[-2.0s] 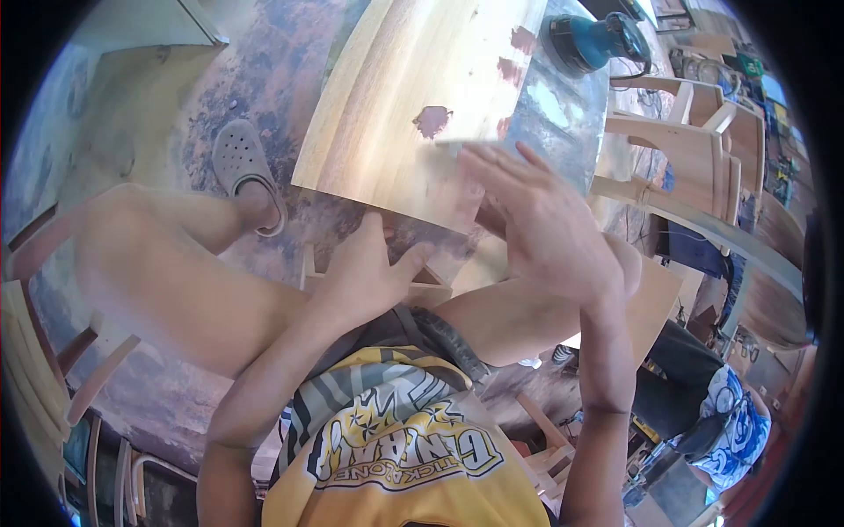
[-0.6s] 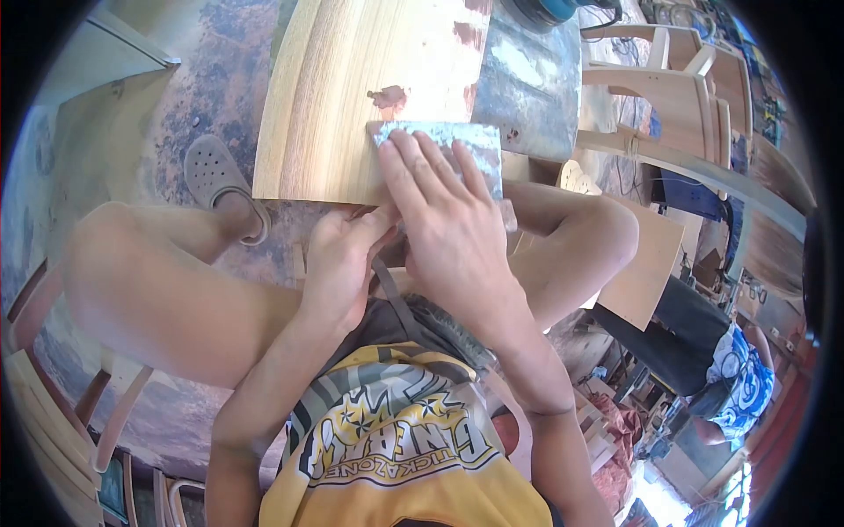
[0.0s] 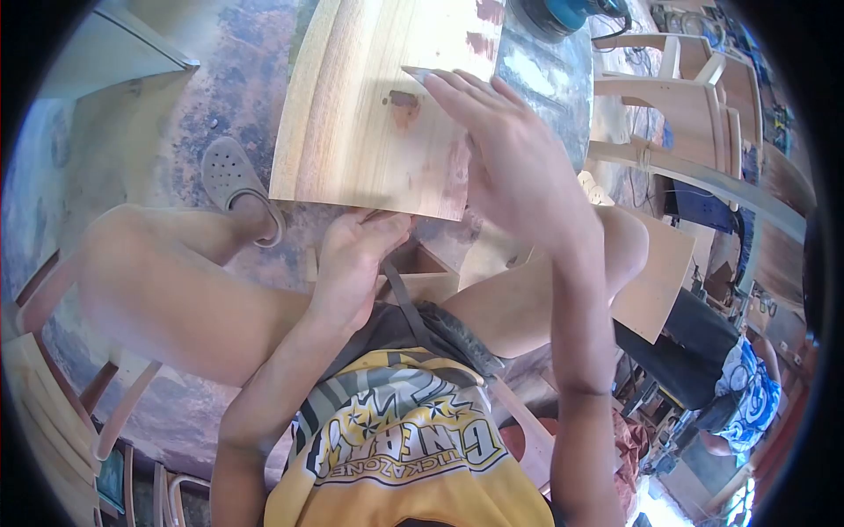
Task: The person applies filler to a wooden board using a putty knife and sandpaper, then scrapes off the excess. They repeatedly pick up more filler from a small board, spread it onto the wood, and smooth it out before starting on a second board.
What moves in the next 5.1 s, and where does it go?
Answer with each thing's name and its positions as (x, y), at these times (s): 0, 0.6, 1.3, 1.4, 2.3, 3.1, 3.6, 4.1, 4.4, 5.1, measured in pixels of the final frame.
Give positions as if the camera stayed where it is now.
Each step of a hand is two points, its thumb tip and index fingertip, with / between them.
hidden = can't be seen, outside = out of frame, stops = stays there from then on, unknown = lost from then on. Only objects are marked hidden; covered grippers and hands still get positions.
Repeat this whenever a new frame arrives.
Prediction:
wide metal putty scraper: (425, 76) (547, 218) (610, 228) (611, 230) (612, 225) (630, 222) (614, 214) (617, 210) (626, 215) (639, 221)
left hand: (401, 212)/(402, 195) (380, 222)/(372, 193) (382, 244)/(413, 205) (380, 245)/(412, 210) outside outside outside outside outside outside
right hand: (489, 141)/(438, 72) (575, 254)/(537, 189) (617, 269)/(623, 203) (616, 271)/(624, 209) (620, 259)/(619, 197) (626, 257)/(643, 199) (614, 252)/(622, 189) (616, 248)/(626, 185) (624, 249)/(640, 187) (623, 243)/(659, 191)

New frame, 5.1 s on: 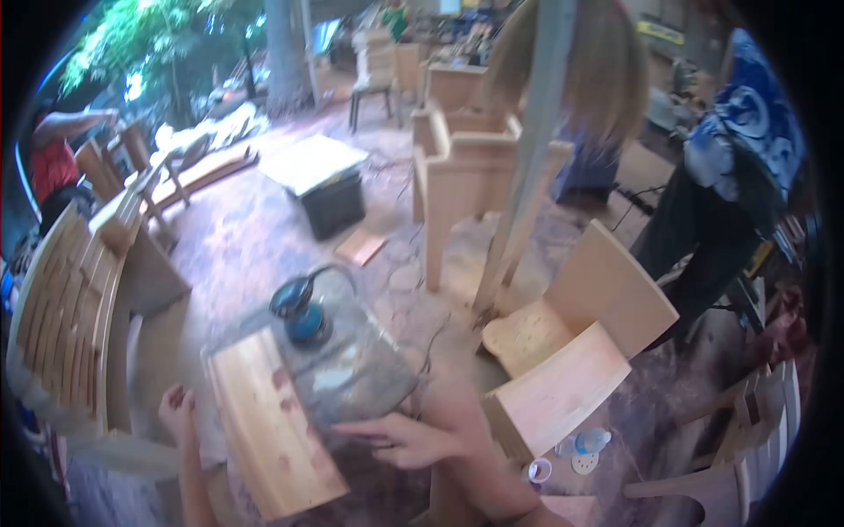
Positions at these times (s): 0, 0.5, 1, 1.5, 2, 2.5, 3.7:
wide metal putty scraper: (359, 436) (352, 441) (347, 442) (354, 457) (335, 478) (327, 474) (316, 473)
left hand: (188, 390)/(180, 382) (209, 396)/(216, 393) (230, 420)/(232, 415) (236, 433)/(245, 429) (252, 442)/(254, 433) (262, 432)/(272, 430) (261, 432)/(265, 426)
right hand: (383, 446)/(336, 420) (379, 456)/(331, 431) (371, 455)/(322, 430) (372, 471)/(338, 435) (364, 479)/(326, 449) (356, 478)/(321, 441) (345, 473)/(317, 437)

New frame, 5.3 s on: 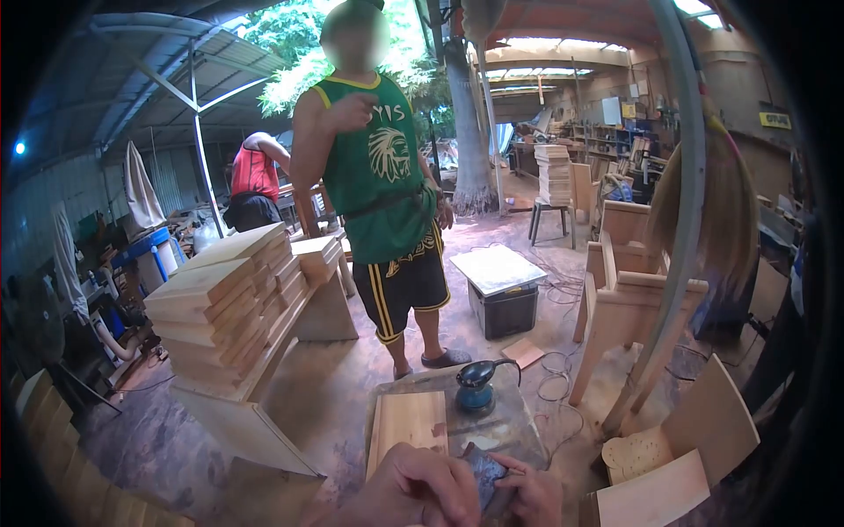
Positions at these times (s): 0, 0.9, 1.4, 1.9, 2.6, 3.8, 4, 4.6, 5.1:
wide metal putty scraper: (484, 477) (486, 483) (480, 483) (474, 465) (499, 458) (595, 489) (632, 501) outside hidden
left hand: (447, 515)/(452, 509) outside outside (504, 497)/(506, 502) (366, 421)/(368, 425) (423, 449)/(423, 450) (488, 493)/(489, 493) outside outside
right hand: (497, 483)/(487, 454) (511, 491)/(501, 458) (502, 486)/(492, 463) (497, 502)/(491, 471) (520, 457)/(516, 433) (620, 496)/(620, 462) (654, 507)/(655, 476) unknown

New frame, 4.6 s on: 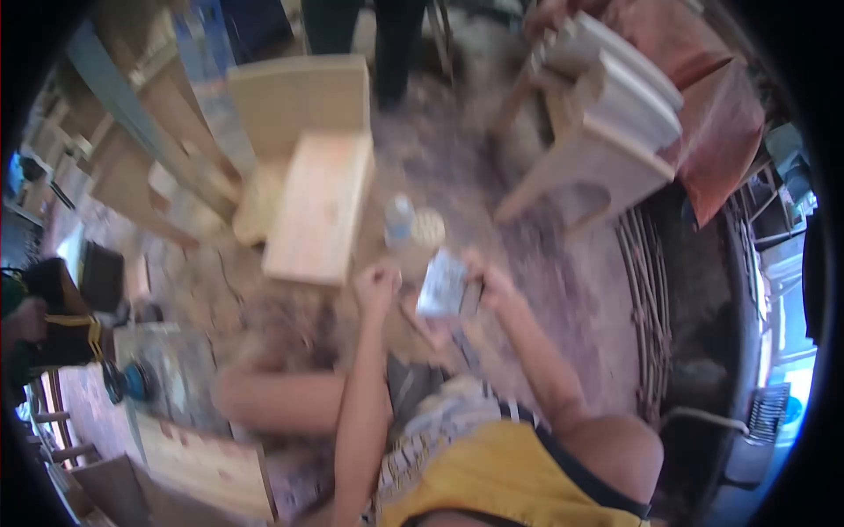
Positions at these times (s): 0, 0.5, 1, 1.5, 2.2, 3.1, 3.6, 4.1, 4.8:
wide metal putty scraper: (446, 286) (483, 334) (471, 318) hidden hidden (448, 315) (479, 331) (494, 310) (493, 323)
left hand: (394, 264)/(395, 269) (449, 284)/(451, 278) (442, 255)/(442, 256) outside (403, 238)/(401, 238) (385, 252)/(384, 249) (239, 293)/(236, 298) (247, 346)/(244, 326) (257, 346)/(251, 335)
right hand: (469, 271)/(457, 255) (496, 314)/(497, 314) (479, 304)/(473, 299) unknown

